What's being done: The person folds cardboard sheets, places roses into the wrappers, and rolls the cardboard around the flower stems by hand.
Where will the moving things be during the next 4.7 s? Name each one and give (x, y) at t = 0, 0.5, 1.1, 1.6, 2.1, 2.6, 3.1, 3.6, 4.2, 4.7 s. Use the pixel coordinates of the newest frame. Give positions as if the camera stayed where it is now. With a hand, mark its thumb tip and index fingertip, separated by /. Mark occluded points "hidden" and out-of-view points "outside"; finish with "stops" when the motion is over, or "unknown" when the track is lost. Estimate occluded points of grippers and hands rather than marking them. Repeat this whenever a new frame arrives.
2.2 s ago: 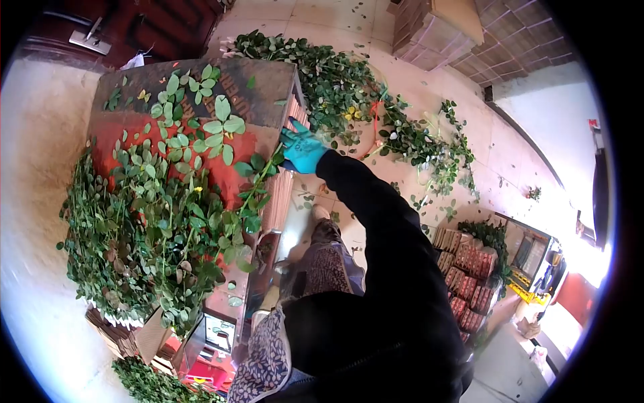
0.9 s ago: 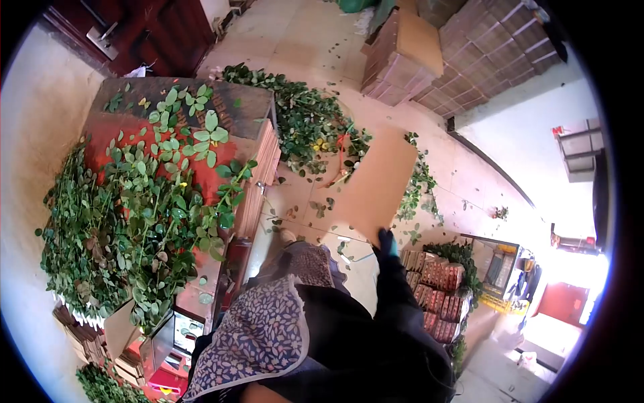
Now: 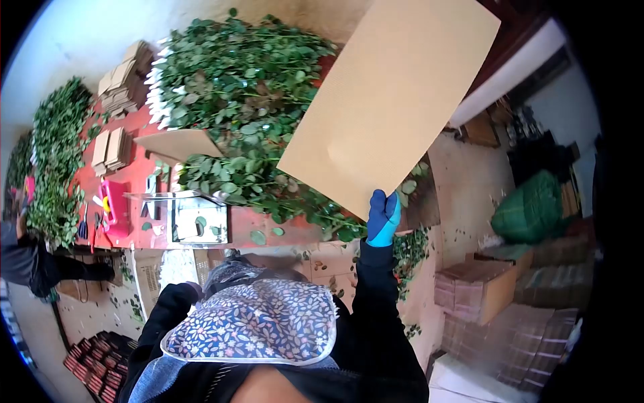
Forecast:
large corrugated cardboard sheet: (387, 106) (176, 73) (130, 105) (140, 118) (156, 151) (163, 159) (150, 153) (147, 151) (173, 158) (146, 159)
small cardboard piece: hidden hidden hidden hidden hidden hidden hidden (105, 147) (144, 188) (159, 196)
left hand: (198, 297)/(198, 300) (90, 189)/(86, 173) (103, 166)/(100, 162) (169, 183)/(176, 178) (174, 203)/(178, 199) (178, 221)/(171, 212) (121, 159)/(104, 150) (112, 168)/(107, 157) (143, 204)/(144, 195) (159, 205)/(158, 201)
right hand: (386, 194)/(378, 187) (257, 126)/(249, 113) unknown

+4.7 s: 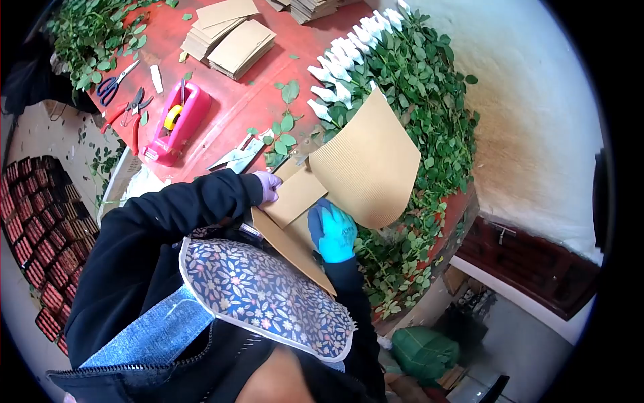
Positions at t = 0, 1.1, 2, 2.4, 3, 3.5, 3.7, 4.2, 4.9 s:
large corrugated cardboard sheet: (347, 186) (343, 183) (358, 189) (359, 177) (398, 139) stops
small cardboard piece: (295, 196) (286, 191) (294, 203) (307, 197) (315, 209) (302, 207) stops
stack of small cardboard pieces: (243, 47) (243, 47) (243, 47) (243, 47) (243, 47) (259, 50) (264, 51) (278, 56) (292, 57)
left hand: (276, 192)/(277, 184) (274, 197)/(266, 190) (275, 205)/(297, 180) (290, 196)/(311, 179) (318, 214)/(322, 208) (260, 82)/(236, 79) (260, 85)/(240, 80) (270, 88)/(255, 76) (275, 83)/(275, 80)
right hand: (308, 217)/(314, 206) (290, 215)/(298, 186) (290, 214)/(303, 189) (317, 232)/(324, 207) (253, 79)/(264, 57) (254, 56)/(270, 36) (257, 59)/(272, 40) (282, 46)/(291, 40) (303, 44)/(307, 44)

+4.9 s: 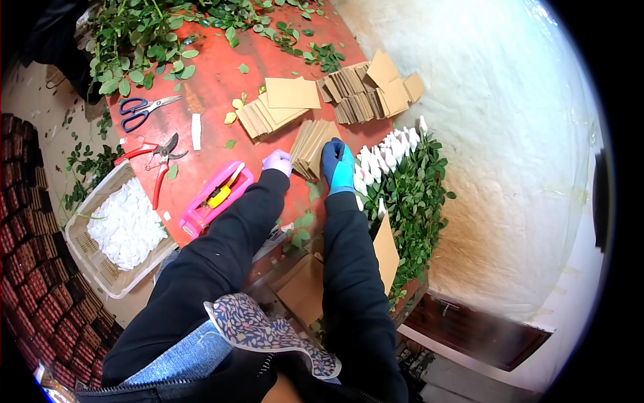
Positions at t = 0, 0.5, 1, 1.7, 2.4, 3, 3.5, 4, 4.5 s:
large corrugated cardboard sheet: (384, 256) (384, 256) (384, 256) (384, 256) (334, 272) stops
small cardboard piece: (301, 287) (301, 287) (301, 287) (301, 287) (283, 271) stops
stack of small cardboard pieces: (312, 148) (316, 165) (269, 165) (264, 164) stops
left hand: (286, 162)/(287, 158) (303, 175)/(297, 166) (268, 205)/(252, 186) (280, 250)/(284, 247) (269, 268)/(283, 254) (272, 266)/(288, 250) (279, 268)/(286, 252) (281, 268)/(287, 255) (280, 266)/(287, 248)
right hand: (327, 143)/(328, 141) (331, 162)/(325, 161) (292, 162)/(288, 156) (332, 319)/(326, 304) (289, 281)/(293, 266) (293, 284)/(301, 269) (292, 284)/(301, 270) (295, 284)/(301, 272) (288, 285)/(297, 267)

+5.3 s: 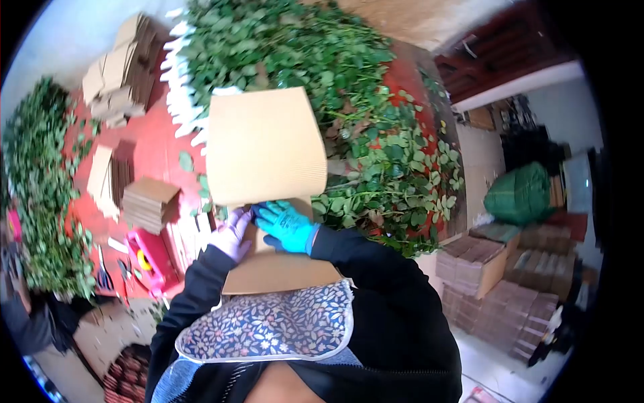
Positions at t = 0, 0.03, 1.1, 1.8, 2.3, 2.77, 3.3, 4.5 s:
large corrugated cardboard sheet: (272, 189) (271, 187) (276, 219) (269, 223) (268, 225) (268, 226) (273, 221) (265, 208)
small cardboard piece: (256, 237) (257, 237) (256, 234) (245, 234) (241, 235) (239, 226) (244, 224) hidden
leafy rose with white net sleeve: hidden hidden (271, 94) (263, 92) (275, 102) (293, 246) (288, 249) (288, 249)
leafy rose with white net sleeve: hidden hidden hidden (269, 135) (269, 135) (269, 135) (266, 131) (299, 242)
left hand: (248, 243)/(247, 213) (250, 242)/(250, 211) (249, 245)/(250, 215) (246, 242)/(250, 217) (245, 238)/(252, 221) (246, 243)/(251, 223) (252, 254)/(251, 220) (251, 247)/(225, 223)
right hand: (269, 240)/(257, 218) (269, 240)/(257, 218) (259, 187)/(254, 177) (264, 106)/(261, 96) (287, 125)/(277, 110) (295, 249)/(299, 246) (263, 141)/(252, 126) (306, 249)/(292, 238)

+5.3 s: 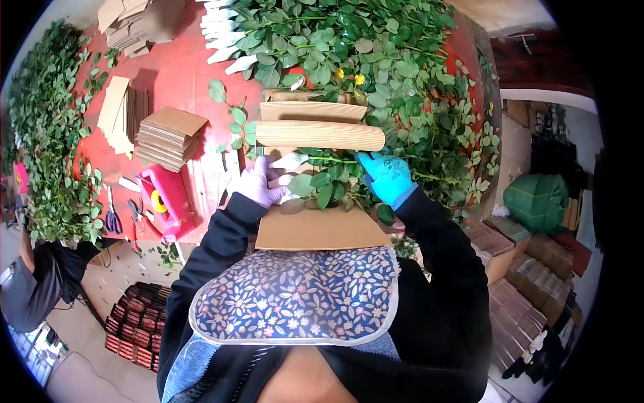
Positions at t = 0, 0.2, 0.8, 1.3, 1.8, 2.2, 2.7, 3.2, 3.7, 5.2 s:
leafy rose with white net sleeve: (357, 161) (354, 171) (356, 171) (350, 186) stops
leafy rose with white net sleeve: (307, 58) (307, 58) (307, 58) (306, 53) (330, 176) (353, 156) (346, 168) stops
leafy rose with white net sleeve: hidden hidden hidden hidden (279, 37) (279, 37) (299, 17) (279, 110) (357, 149) (351, 156)
left hand: (288, 189)/(277, 164) (282, 189)/(273, 162) (286, 191)/(291, 162) (284, 192)/(289, 162) (286, 193)/(291, 177) (282, 186)/(290, 163) (286, 186)/(293, 167) (288, 183)/(293, 170) (287, 186)/(292, 160) (270, 156)/(273, 158)
right hand: (368, 176)/(362, 156) (366, 183)/(357, 163) (362, 184)/(355, 165) (314, 54)/(308, 44) (353, 187)/(333, 159) (362, 161)/(353, 150) (312, 26)/(307, 10) (298, 115)/(287, 106) (378, 162)/(370, 151) (316, 161)/(318, 146)

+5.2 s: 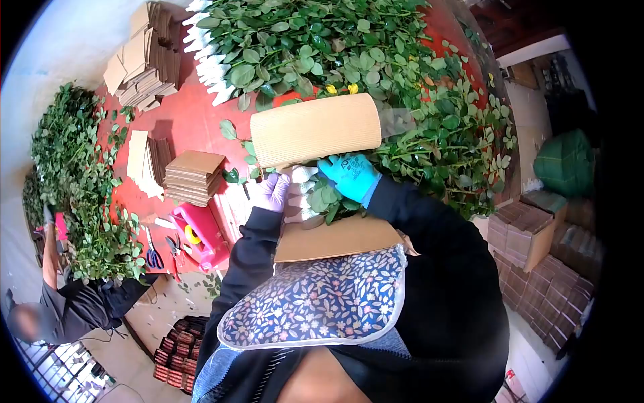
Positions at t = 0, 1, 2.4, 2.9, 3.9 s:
leafy rose with white net sleeve: (342, 197) (342, 197) (329, 195) stops
left hand: (283, 180)/(287, 181) (240, 176)/(242, 181) (294, 200)/(292, 203) (294, 205)/(285, 203) (290, 205)/(286, 207)
right hand: (326, 176)/(325, 163) (324, 176)/(321, 162) (329, 200)/(322, 189) (331, 200)/(333, 196) (332, 197)/(332, 193)

